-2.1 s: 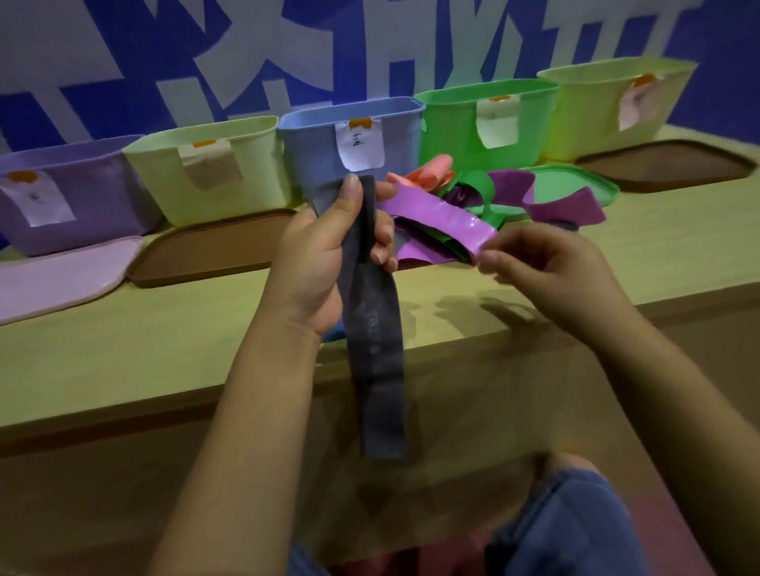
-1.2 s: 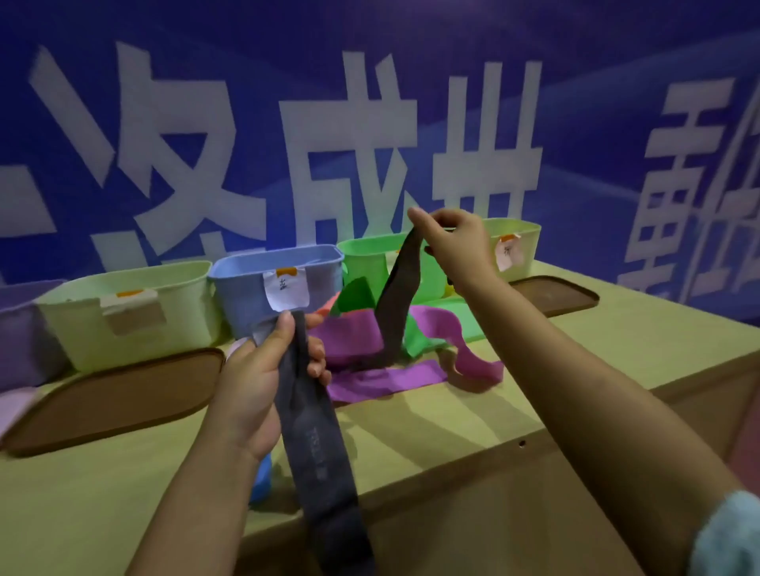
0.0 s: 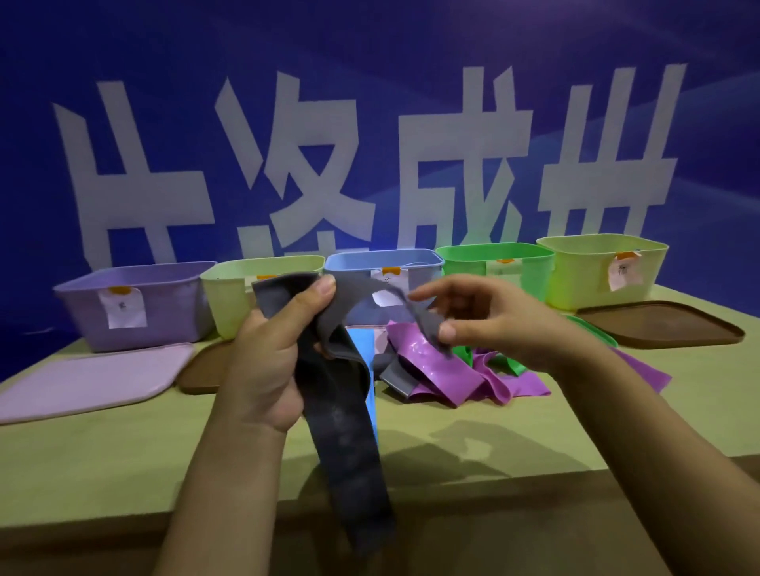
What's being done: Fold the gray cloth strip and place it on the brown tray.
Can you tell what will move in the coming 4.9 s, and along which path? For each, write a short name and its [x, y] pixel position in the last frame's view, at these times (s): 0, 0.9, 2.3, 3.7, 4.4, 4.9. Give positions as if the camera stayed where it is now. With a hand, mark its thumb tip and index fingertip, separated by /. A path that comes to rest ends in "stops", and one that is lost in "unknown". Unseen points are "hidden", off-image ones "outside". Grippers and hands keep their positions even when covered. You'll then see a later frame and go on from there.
gray cloth strip: [342, 430] [359, 444] [420, 439] [420, 452] [416, 475] [397, 483]
gray cloth strip: [362, 295] [491, 321] [442, 435] [422, 449] [415, 471] [397, 481]
left hand: [333, 287]/[335, 272] [359, 295]/[378, 307] [413, 335]/[434, 323] [406, 360]/[409, 335] [402, 366]/[394, 312] [412, 371]/[444, 346]
right hand: [427, 335]/[411, 299] [494, 194]/[493, 193] [429, 344]/[439, 333] [430, 356]/[439, 352] [416, 364]/[438, 340] [397, 359]/[408, 357]

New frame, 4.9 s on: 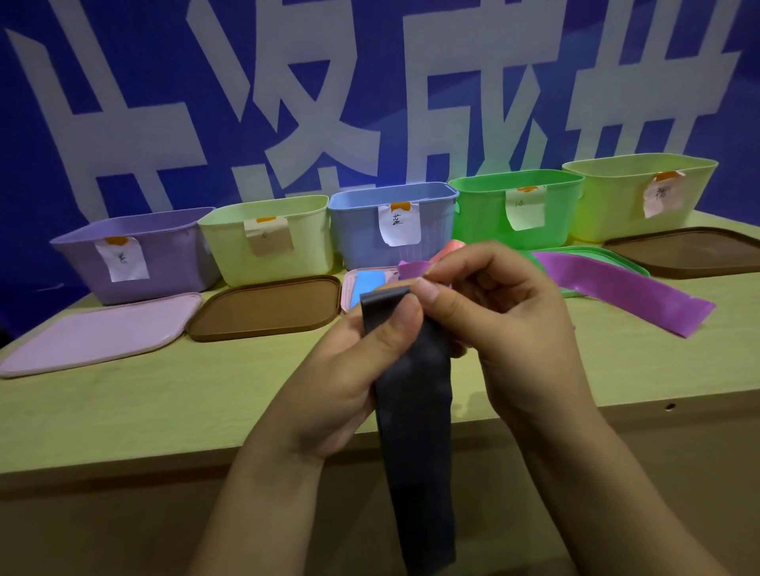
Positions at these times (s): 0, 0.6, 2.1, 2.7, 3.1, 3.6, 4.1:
gray cloth strip: [416, 428] [406, 398] [376, 393] [354, 395] [353, 388] [342, 395] [340, 399]
gray cloth strip: [416, 428] [406, 398] [376, 393] [354, 395] [353, 388] [342, 395] [340, 399]
gray cloth strip: [414, 320] [414, 320] [414, 320] [414, 320] [414, 320] [414, 320] [400, 312]
left hand: [431, 303]/[467, 275] [389, 274]/[428, 284] [359, 233]/[395, 266] [330, 233]/[365, 261] [327, 237]/[363, 266] [314, 248]/[351, 276] [318, 271]/[348, 297]
right hand: [411, 291]/[425, 288] [408, 314]/[346, 350] [374, 443]/[336, 463] [370, 499]/[352, 532] [372, 468]/[369, 535] [371, 490]/[362, 510] [391, 320]/[388, 290]

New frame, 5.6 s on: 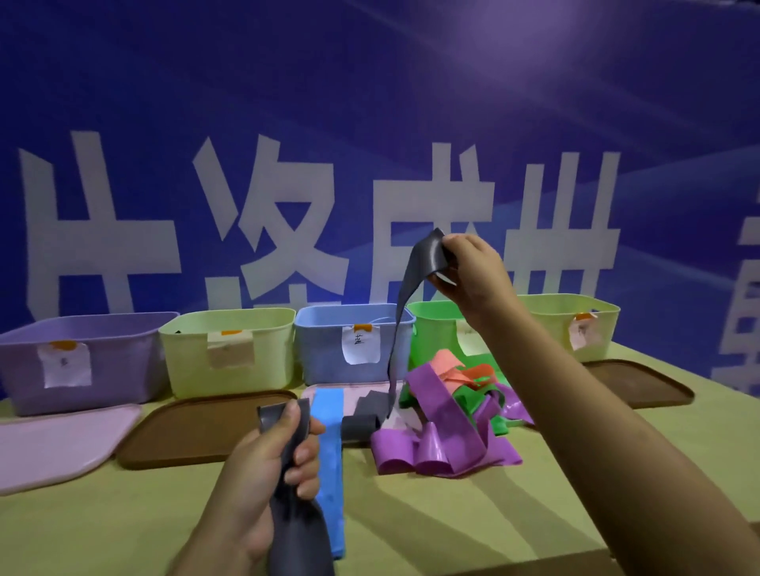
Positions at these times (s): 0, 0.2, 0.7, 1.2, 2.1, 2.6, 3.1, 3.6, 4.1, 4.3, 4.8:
gray cloth strip: [298, 517] [297, 513] [303, 543] [326, 554] [366, 575] [374, 571] outside outside outside outside outside
gray cloth strip: [298, 517] [297, 513] [303, 543] hidden hidden hidden hidden hidden hidden hidden hidden
gray cloth strip: [406, 297] [410, 318] [370, 527] outside [386, 573] [387, 570] outside outside outside outside outside
left hand: [300, 401]/[324, 426] [290, 390]/[307, 413] [300, 402]/[316, 397] [337, 442]/[339, 423] [336, 449]/[368, 442] [372, 483]/[378, 457] [363, 483]/[353, 431] [353, 482]/[368, 457] [350, 486]/[355, 458] [346, 488]/[348, 463] [337, 522]/[368, 474]
right hand: [441, 243]/[438, 245] [437, 209]/[426, 214] [359, 384]/[349, 368] [363, 457]/[387, 446] [372, 461]/[398, 458] [372, 466]/[403, 460] [379, 468]/[382, 458] [377, 472]/[386, 473] [374, 472]/[375, 468] [369, 479]/[376, 464] [341, 523]/[394, 471]

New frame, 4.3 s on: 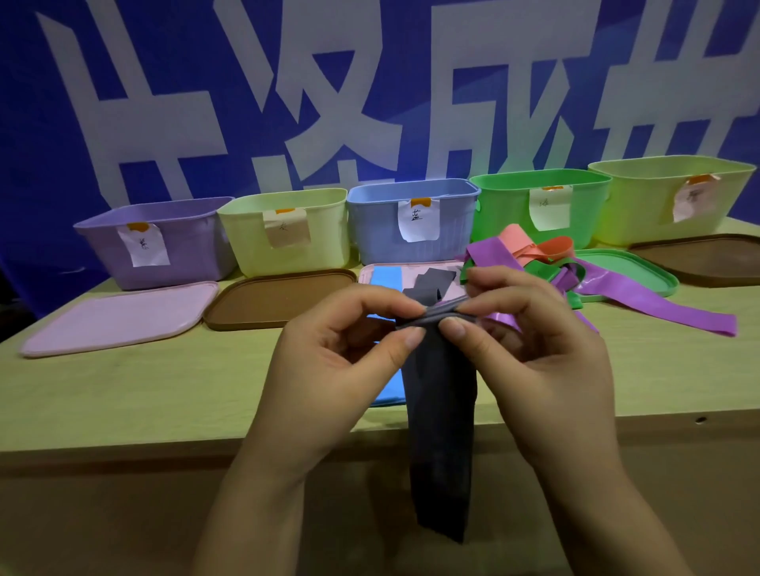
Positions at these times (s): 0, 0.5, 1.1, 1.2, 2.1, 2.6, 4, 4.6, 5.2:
gray cloth strip: [441, 416] [418, 443] [419, 433] [413, 409] [389, 419] [366, 352] [370, 366] [345, 380] [342, 403]
gray cloth strip: [441, 416] [418, 443] [419, 433] [413, 409] [389, 419] [366, 352] [370, 366] [345, 380] [342, 403]
left hand: [419, 334]/[422, 308] [418, 351]/[445, 317] [435, 288]/[458, 317] [419, 271]/[448, 301] [386, 245]/[427, 270] [366, 226]/[410, 252] [346, 211]/[382, 230] [323, 227]/[364, 246] [329, 286]/[361, 307]
right hand: [446, 324]/[454, 308] [419, 358]/[479, 310] [441, 284]/[420, 281] [422, 334]/[380, 323] [419, 376]/[326, 466] [407, 414]/[380, 424] [410, 427]/[415, 444] [351, 486]/[365, 504] [414, 430]/[413, 438]

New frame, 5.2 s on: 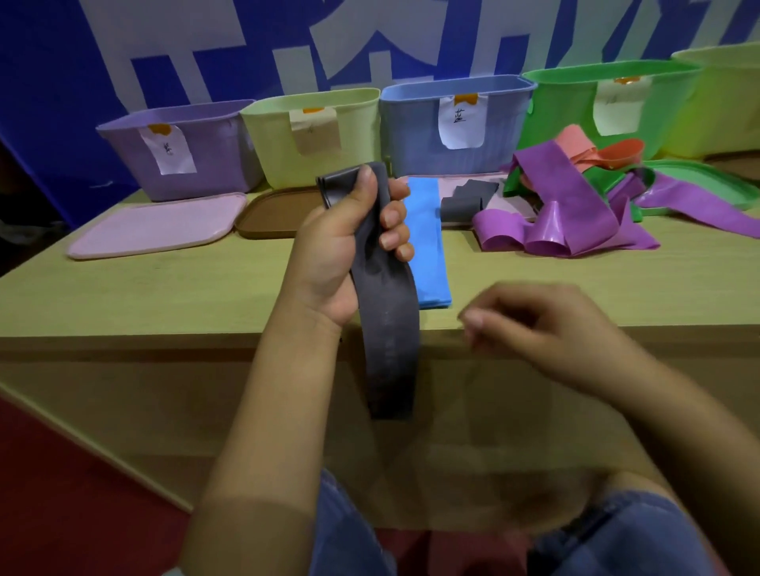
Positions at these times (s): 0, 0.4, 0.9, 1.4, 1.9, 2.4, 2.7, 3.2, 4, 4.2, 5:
gray cloth strip: [386, 297] [400, 322] [401, 298] [441, 310] [437, 339] [462, 362] [468, 371] [424, 327] [526, 328] [521, 310] [566, 297]
gray cloth strip: [386, 297] [400, 322] [401, 298] hidden hidden hidden hidden hidden hidden hidden hidden
gray cloth strip: [467, 202] [457, 214] [487, 118] [489, 63] [479, 189] [492, 230] [502, 231] [640, 193] [661, 308] [605, 300] [615, 283]
left hand: [373, 173]/[409, 195] [394, 189]/[424, 209] [390, 164]/[418, 191] [393, 132]/[461, 166] [476, 173]/[492, 169] [513, 218]/[512, 206] [587, 174]/[570, 196] [440, 168]/[466, 197] [590, 135]/[592, 158] [604, 152]/[595, 156] [547, 157]/[581, 157]
right hand: [464, 319]/[459, 331] [442, 203]/[447, 165] [502, 63]/[507, 58] outside [491, 209]/[477, 204] [520, 167]/[517, 108] [560, 151]/[566, 142] outside [591, 170]/[633, 159] [578, 185]/[611, 176] [589, 172]/[625, 147]

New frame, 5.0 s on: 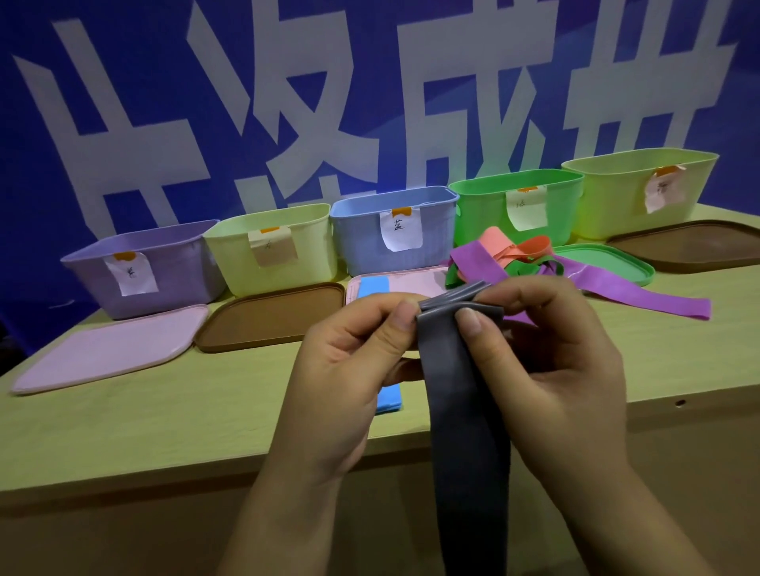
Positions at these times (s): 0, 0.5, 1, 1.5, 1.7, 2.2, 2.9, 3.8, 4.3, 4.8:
gray cloth strip: [457, 428] [458, 434] [432, 434] [431, 452] [430, 451] [423, 459] [405, 408] [369, 360] [374, 373] [363, 381]
gray cloth strip: [467, 433] [464, 440] [432, 434] [431, 452] [430, 451] [423, 459] [405, 408] [369, 360] [370, 374] [363, 381]
left hand: [426, 309]/[454, 306] [402, 319]/[441, 321] [418, 342]/[433, 320] [409, 345]/[419, 311] [408, 352]/[419, 320] [425, 347]/[448, 312] [395, 300]/[441, 306] [360, 259]/[397, 276] [363, 262]/[404, 277] [358, 254]/[394, 272]
right hand: [460, 318]/[475, 305] [456, 323]/[463, 317] [449, 331]/[457, 322] [436, 362]/[450, 348] [432, 363]/[442, 355] [423, 354]/[471, 329] [460, 341]/[365, 347] [406, 384]/[406, 378] [389, 384]/[403, 400] [372, 413]/[387, 388]

